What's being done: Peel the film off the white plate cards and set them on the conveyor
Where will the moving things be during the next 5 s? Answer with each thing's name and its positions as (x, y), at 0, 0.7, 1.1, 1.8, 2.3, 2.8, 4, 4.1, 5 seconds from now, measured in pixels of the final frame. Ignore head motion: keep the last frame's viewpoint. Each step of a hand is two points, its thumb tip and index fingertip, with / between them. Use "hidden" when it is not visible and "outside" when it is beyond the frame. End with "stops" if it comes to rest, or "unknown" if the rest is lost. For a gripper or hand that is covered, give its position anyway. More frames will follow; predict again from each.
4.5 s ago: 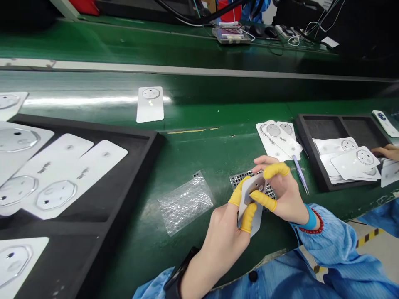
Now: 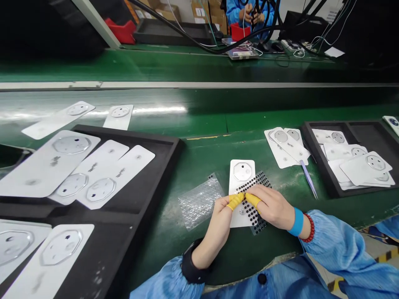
white plate card: (242, 189) (239, 197) (246, 204) (252, 203) (253, 214) hidden (229, 225) (229, 225) (211, 233)
sheet of black dot stickers: (256, 203) (262, 191) stops
clear plastic film sheet: (201, 201) (201, 201) (201, 201) (201, 201) (201, 201) (213, 204) (236, 224) (237, 225) (238, 230)
left hand: (246, 195)/(248, 206) (239, 209)/(218, 182) (254, 208)/(244, 187) (249, 233)/(254, 227) (256, 206)/(254, 200) unknown
right hand: (254, 200)/(249, 205) (267, 186)/(267, 181) (253, 194)/(252, 193) (254, 195)/(261, 176) (257, 198)/(264, 181) (229, 190)/(220, 194) (240, 203)/(230, 202) (239, 204)/(232, 203) (239, 196)/(235, 198)

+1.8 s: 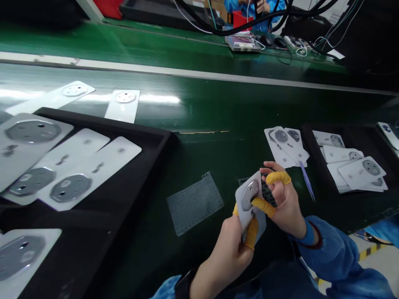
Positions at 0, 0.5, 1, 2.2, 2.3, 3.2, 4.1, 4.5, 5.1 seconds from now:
white plate card: (251, 208) (253, 221) hidden (225, 231) (225, 231) (204, 241) (249, 239) (246, 246) (246, 247)
clear plastic film sheet: (195, 203) (195, 203) (209, 204) (234, 229) (235, 230) (235, 236) (223, 250) stops
left hand: (246, 238)/(251, 232) (255, 212)/(253, 204) unknown
right hand: (254, 199)/(262, 178) (258, 203)/(265, 184) (225, 191)/(215, 196) (237, 207)/(227, 205) (237, 208)/(229, 207) (237, 199)/(233, 202) (257, 214)/(240, 212) (259, 220)/(239, 208) (258, 228)/(245, 214)

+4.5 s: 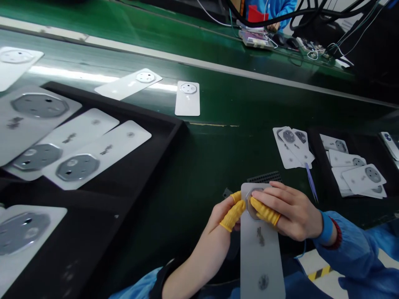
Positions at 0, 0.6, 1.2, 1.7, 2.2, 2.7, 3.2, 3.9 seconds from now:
white plate card: (260, 238) (260, 238) (261, 242) (255, 231) (259, 230) (260, 232) (250, 222) (256, 219)
left hand: (244, 210)/(241, 197) (249, 211)/(248, 198) (268, 219)/(263, 200) (269, 213)/(266, 202) (265, 210)/(266, 199) (272, 221)/(271, 205) (265, 210)/(254, 203) (269, 212)/(254, 214)
right hand: (271, 214)/(251, 202) (269, 222)/(256, 208) (276, 232)/(257, 213) (263, 203)/(263, 182) (256, 206)/(255, 183) (261, 207)/(255, 184) (266, 195)/(258, 179) (264, 210)/(262, 168)

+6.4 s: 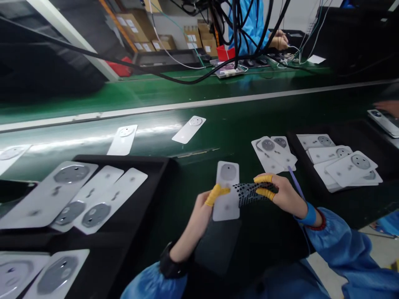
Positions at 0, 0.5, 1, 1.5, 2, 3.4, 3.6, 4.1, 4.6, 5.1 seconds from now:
white plate card: (227, 190) (232, 198) (232, 198) (232, 205) (231, 208) (237, 215) (235, 213) (236, 215) (233, 217) (219, 224)
sheet of black dot stickers: (251, 194) (235, 214) (235, 213) (246, 188) (246, 188) (246, 188) (246, 188) (246, 188) (246, 188) (245, 204)
left hand: (222, 189)/(224, 193) (236, 206)/(238, 204) (233, 210)/(236, 207) (233, 213)/(217, 186) unknown
right hand: (256, 191)/(253, 182) (241, 200)/(236, 202) (239, 205)/(235, 206) (251, 193)/(250, 191) (242, 202)/(238, 199) (251, 190)/(248, 175) (250, 197)/(243, 188) (247, 211)/(239, 209) (248, 210)/(235, 204) (249, 206)/(244, 190)

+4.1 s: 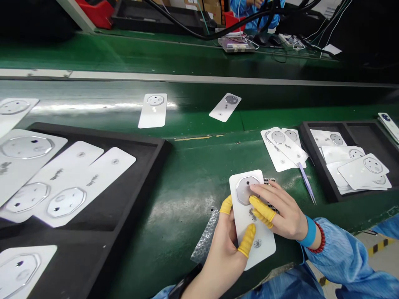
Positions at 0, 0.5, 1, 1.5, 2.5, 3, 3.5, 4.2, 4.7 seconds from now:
white plate card: (252, 217) (252, 220) (234, 228) (251, 239) (251, 239) (246, 222) (253, 235) (257, 246) (257, 245)
sheet of black dot stickers: (269, 184) (269, 184) (262, 204) (260, 200) (249, 207) (273, 207) stops
left hand: (257, 222)/(240, 195) (254, 224)/(242, 196) (233, 199)/(220, 191) (248, 200)/(247, 214) (240, 200)/(239, 203) (248, 208)/(232, 184) (257, 225)/(258, 212) (263, 233)/(260, 217) (267, 242)/(263, 229)
right hand: (260, 211)/(251, 207) (264, 210)/(251, 203) (261, 204)/(256, 186) (277, 197)/(270, 190) (256, 212)/(249, 213) (264, 193)/(262, 193) (255, 209)/(245, 211) (263, 226)/(249, 215) (265, 239)/(247, 220)

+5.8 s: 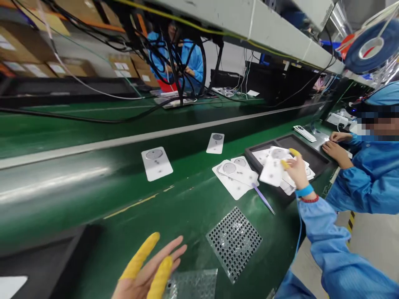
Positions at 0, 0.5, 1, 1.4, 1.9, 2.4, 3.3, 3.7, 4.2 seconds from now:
white plate card: (274, 166) (285, 170) stops
white plate card: (216, 143) (220, 141) (206, 142) (191, 247) (191, 247) (191, 247) (205, 258) (204, 260) (209, 269)
sheet of black dot stickers: (234, 243) (234, 243) (234, 254) (229, 241) (222, 255) (224, 256) (227, 238) (227, 238) hidden
right hand: (279, 165)/(285, 153) (272, 172)/(274, 161) (240, 230)/(235, 227) (234, 229)/(226, 213) (219, 245)/(214, 256) (226, 246)/(214, 251) (209, 234)/(203, 238) (218, 237)/(203, 247) (226, 247)/(209, 244)

